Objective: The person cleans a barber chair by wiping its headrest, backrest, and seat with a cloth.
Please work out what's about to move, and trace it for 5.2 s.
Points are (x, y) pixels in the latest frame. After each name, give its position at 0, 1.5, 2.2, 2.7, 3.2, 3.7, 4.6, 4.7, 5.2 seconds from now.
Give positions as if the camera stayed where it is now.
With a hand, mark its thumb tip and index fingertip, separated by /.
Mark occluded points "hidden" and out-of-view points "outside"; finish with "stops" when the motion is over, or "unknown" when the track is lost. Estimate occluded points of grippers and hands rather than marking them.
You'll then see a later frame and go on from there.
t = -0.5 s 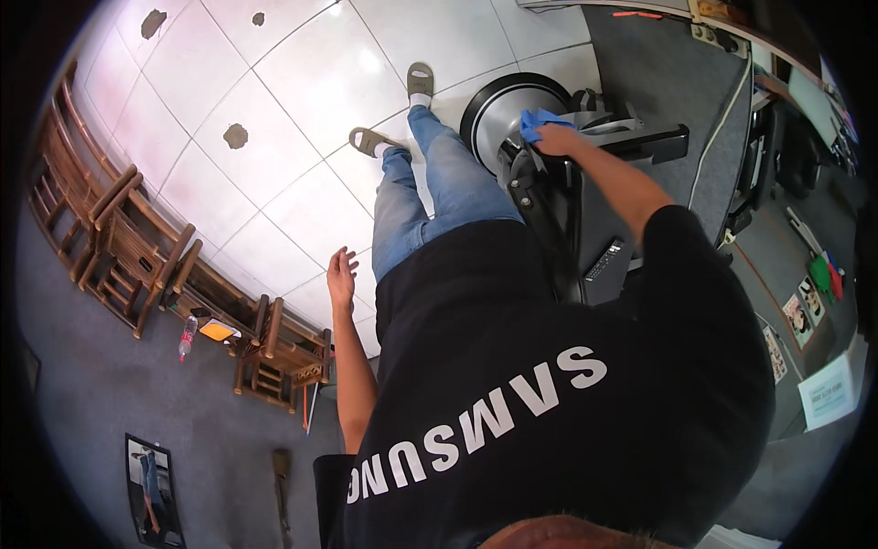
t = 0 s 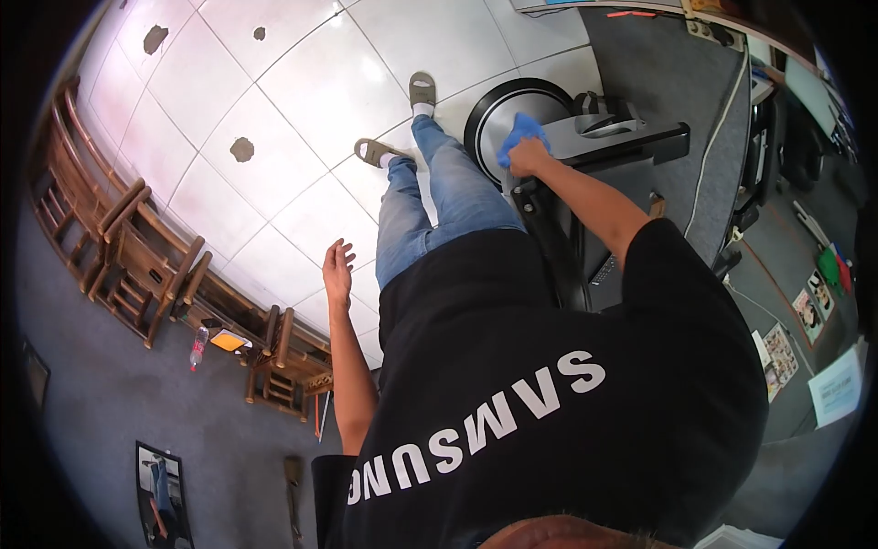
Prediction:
blue cleaning cloth: (523, 137) (555, 299) (582, 314) (570, 282) (570, 366) (573, 363) (565, 372) (564, 367) (532, 349)
left hand: (340, 244)/(343, 239) (325, 263)/(327, 258) (337, 222)/(339, 213) (384, 255)/(381, 244) (373, 284)/(371, 276) (406, 297)/(402, 285) (375, 337)/(371, 328) (380, 331)/(377, 321) (390, 327)/(387, 318)
right hand: (517, 166)/(517, 158) (560, 323)/(560, 309) (568, 312)/(589, 307) (559, 296)/(561, 278) (555, 376)/(554, 377) (554, 366)/(557, 376) (547, 364)/(570, 376) (544, 363)/(566, 366) (546, 355)/(542, 342)

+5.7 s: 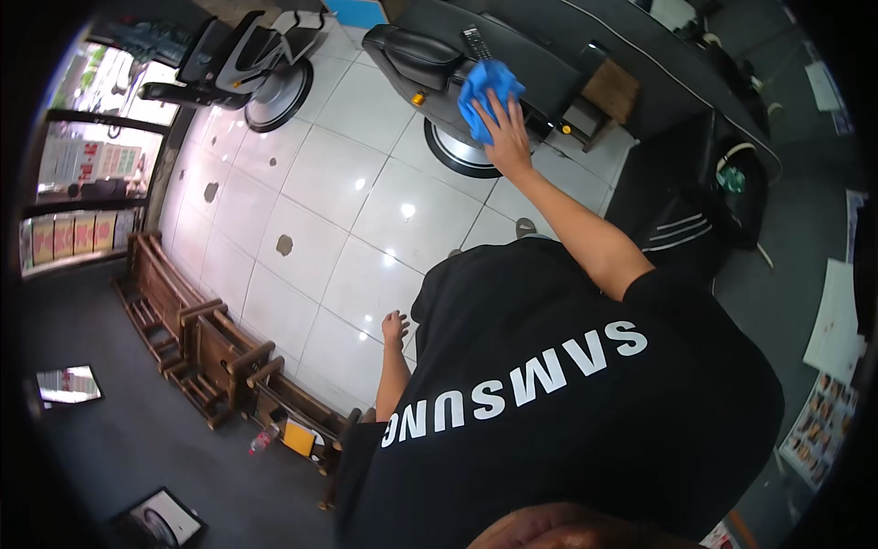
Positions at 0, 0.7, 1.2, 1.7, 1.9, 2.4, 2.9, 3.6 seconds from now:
blue cleaning cloth: (487, 96) (524, 76) (472, 68) (467, 67) (467, 66) (506, 92) (565, 171) (565, 166)
left hand: (396, 309)/(399, 310) (451, 319)/(451, 321) (428, 307)/(429, 307) (401, 312)/(402, 311) (404, 326)/(405, 325) (383, 216)/(385, 214) (449, 34)/(425, 28) (422, 31)/(385, 34)
right hand: (489, 134)/(475, 101) (519, 87)/(525, 79) (444, 86)/(465, 50) (452, 87)/(466, 53) (453, 87)/(467, 53) (506, 102)/(517, 101) (573, 147)/(571, 153) (548, 124)/(551, 133)

